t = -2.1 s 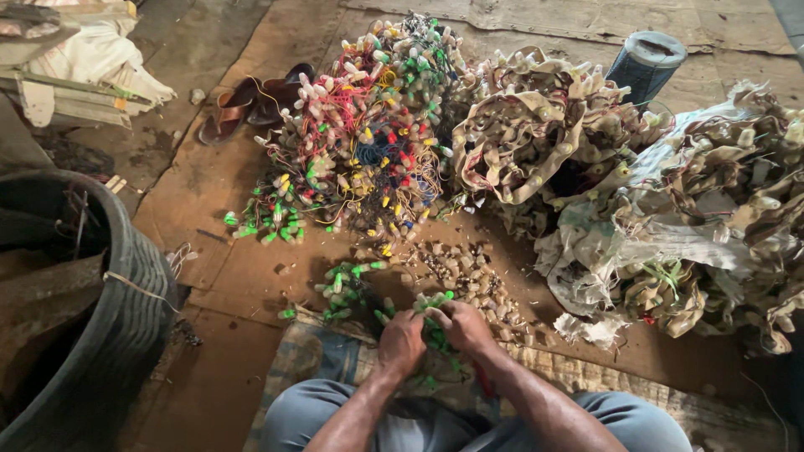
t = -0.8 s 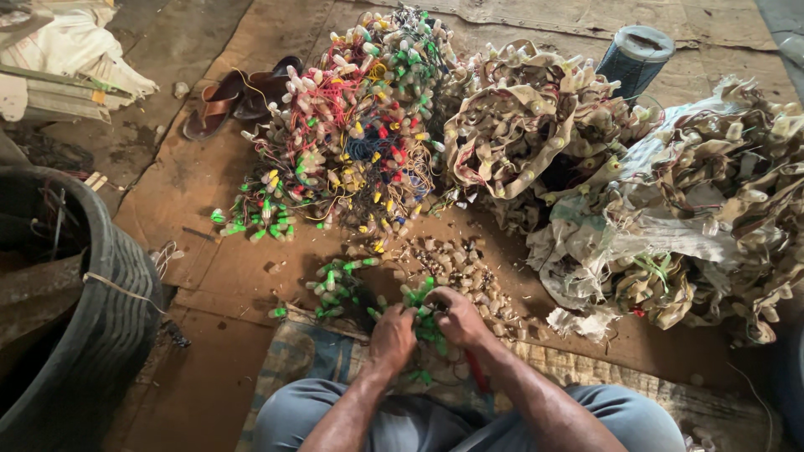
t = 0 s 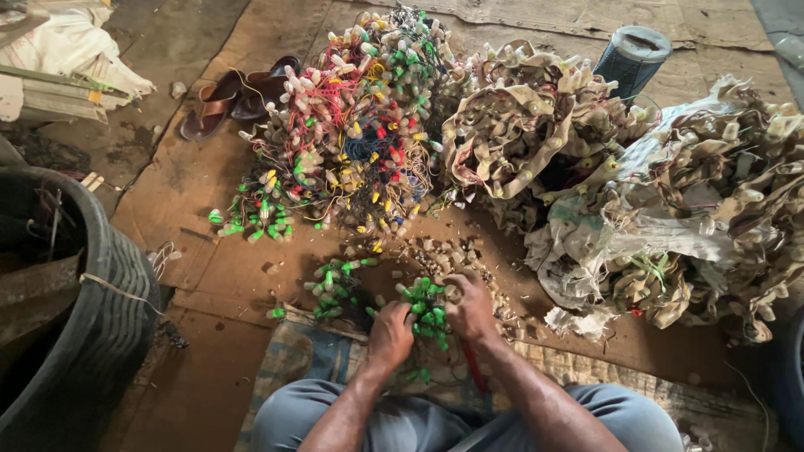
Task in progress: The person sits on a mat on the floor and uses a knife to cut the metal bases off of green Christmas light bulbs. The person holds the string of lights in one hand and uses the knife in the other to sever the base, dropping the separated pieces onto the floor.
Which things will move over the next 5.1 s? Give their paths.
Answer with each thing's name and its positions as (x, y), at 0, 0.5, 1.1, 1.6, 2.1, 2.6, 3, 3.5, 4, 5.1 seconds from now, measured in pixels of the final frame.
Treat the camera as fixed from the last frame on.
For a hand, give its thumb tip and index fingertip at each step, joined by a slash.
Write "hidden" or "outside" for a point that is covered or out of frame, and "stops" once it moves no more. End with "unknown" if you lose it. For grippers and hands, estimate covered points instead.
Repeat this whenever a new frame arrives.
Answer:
red-handled cutting pliers: (471, 358) (471, 358) (471, 358) (471, 358) (471, 356) (473, 308) (460, 311) (445, 329) (444, 329) (458, 303)
left hand: (412, 317)/(410, 310) (417, 324)/(414, 306) (411, 324)/(415, 310) (421, 320)/(419, 305) (405, 304)/(402, 304) (404, 306)/(403, 301) (406, 304)/(403, 302) (404, 305)/(402, 298) (406, 307)/(404, 303) (385, 288)/(377, 277)
right hand: (450, 299)/(445, 279) (423, 317)/(424, 309) (424, 320)/(419, 312) (430, 306)/(431, 306) (478, 344)/(483, 345) (471, 335)/(470, 335) (473, 344)/(470, 339) (467, 351)/(466, 344) (464, 348)/(462, 341) (455, 323)/(458, 329)

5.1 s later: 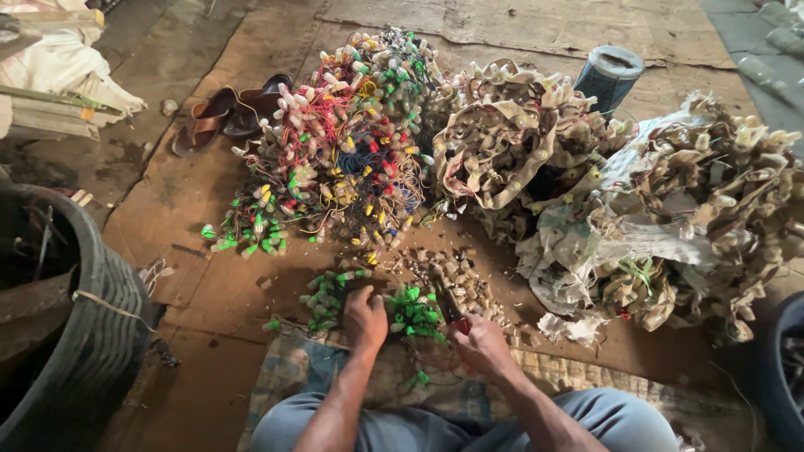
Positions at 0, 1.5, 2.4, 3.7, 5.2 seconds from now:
red-handled cutting pliers: (452, 310) (457, 354) (457, 354) (457, 354) (449, 327)
left hand: (380, 297)/(372, 287) (423, 322)/(424, 312) (415, 322)/(420, 313) (415, 308)/(414, 306) (394, 295)/(392, 291)
right hand: (450, 331)/(453, 336) (439, 302)/(446, 317) (441, 311)/(434, 306) (471, 336)/(471, 339) (460, 348)/(460, 343)

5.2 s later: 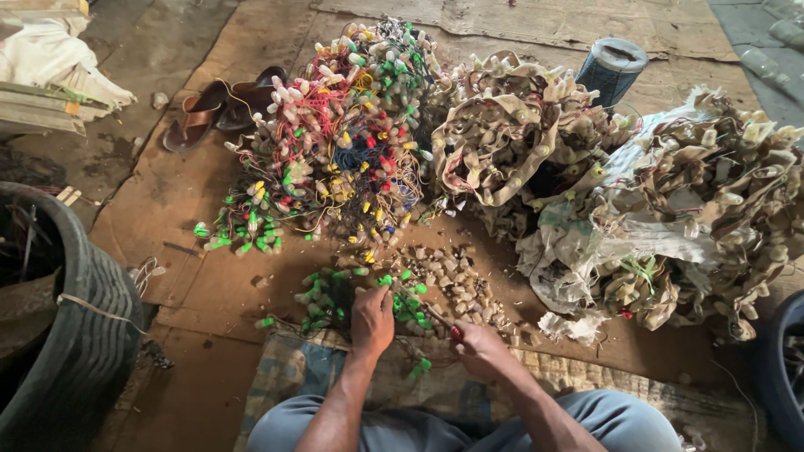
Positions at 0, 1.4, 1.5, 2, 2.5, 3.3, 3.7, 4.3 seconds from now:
green string light bundle: (368, 306) (368, 307) (369, 308) (369, 305) (379, 306) (374, 313) (379, 319) (379, 321)
red-handled cutting pliers: (447, 325) (451, 310) (454, 305) (453, 322) (475, 335) stops
left hand: (390, 294)/(389, 290) (393, 299)/(392, 294) (393, 297)/(392, 293) (370, 298)/(369, 294) (408, 323)/(403, 307) (402, 328)/(400, 306) (404, 331)/(407, 323) (405, 328)/(407, 323)
right hand: (458, 346)/(458, 341) (439, 321)/(446, 342) (446, 318)/(452, 333) (454, 340)/(460, 351) (419, 339)/(410, 304) (422, 331)/(408, 304) (416, 313)/(425, 323) (419, 316)/(420, 313)

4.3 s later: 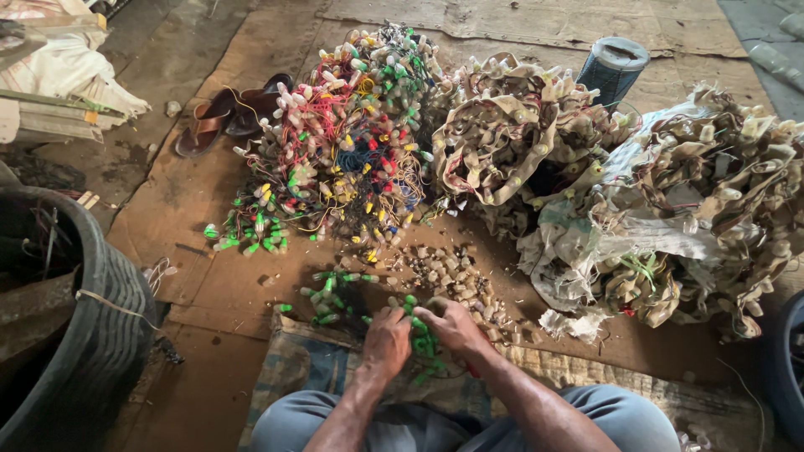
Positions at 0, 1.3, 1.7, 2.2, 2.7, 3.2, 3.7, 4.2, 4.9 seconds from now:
red-handled cutting pliers: (471, 338) (471, 338) (471, 338) (464, 346) (453, 300) (436, 334) stops
left hand: (406, 329)/(408, 323) (414, 330)/(404, 320) (415, 317)/(412, 317) (401, 306)/(398, 311) stops
right hand: (420, 316)/(421, 313) (433, 312)/(426, 306) (431, 305)/(427, 295) (460, 341)/(462, 340) (450, 320)/(450, 316) (445, 364)/(452, 350) (452, 360)/(447, 348) (450, 360)/(446, 347) (430, 343)/(435, 355)

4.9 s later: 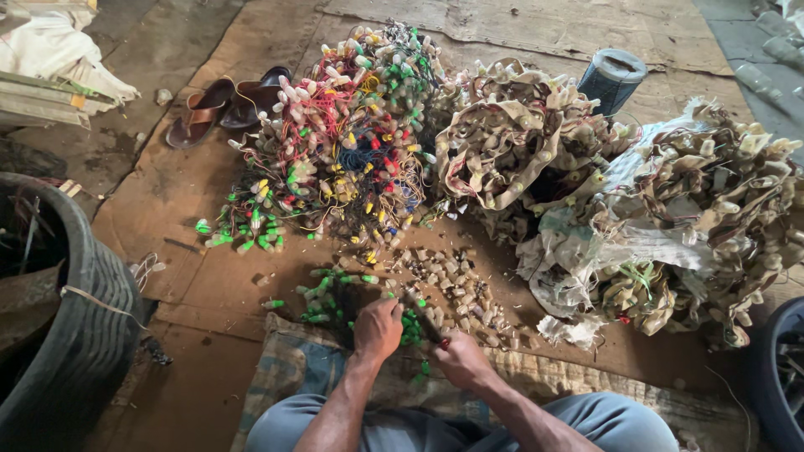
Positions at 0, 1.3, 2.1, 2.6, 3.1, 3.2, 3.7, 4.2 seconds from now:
red-handled cutting pliers: (435, 333) (459, 355) stops
left hand: (401, 307)/(396, 312) (402, 319)/(400, 289) (417, 325)/(422, 314) (416, 325)/(421, 314) (412, 326)/(416, 318) (411, 326)/(417, 317) (411, 323)/(410, 314) (410, 330)/(412, 303)
right hand: (430, 346)/(435, 358) (439, 328)/(446, 315) (432, 307)/(433, 314) (432, 308)/(435, 318) (430, 314)/(429, 317) (430, 320)/(425, 318) (442, 323)/(434, 315) (425, 320)/(422, 311)

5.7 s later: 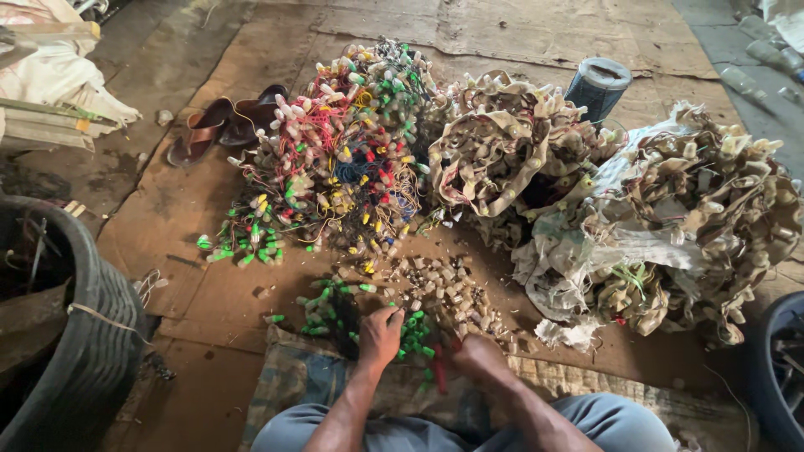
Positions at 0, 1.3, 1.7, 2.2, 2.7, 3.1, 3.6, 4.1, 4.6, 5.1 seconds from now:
red-handled cutting pliers: (443, 353) (434, 337) (432, 334) (450, 318) (451, 339) (476, 334) stops
left hand: (401, 311)/(398, 311) (391, 315)/(391, 318) (389, 312)/(392, 316) (371, 291)/(375, 297) (387, 328)/(376, 318) (394, 334)/(392, 314) (380, 313)/(363, 297) (413, 338)/(413, 317) (414, 331)/(410, 329) (418, 330)/(411, 330)
right hand: (446, 351)/(454, 358) (463, 366)/(455, 363) (433, 349)/(439, 363) (447, 336)/(449, 339) (454, 356)/(462, 364) (429, 330)/(427, 298) (412, 383)/(398, 371) (422, 312)/(424, 323) (425, 320)/(421, 309) (428, 319)/(424, 313)

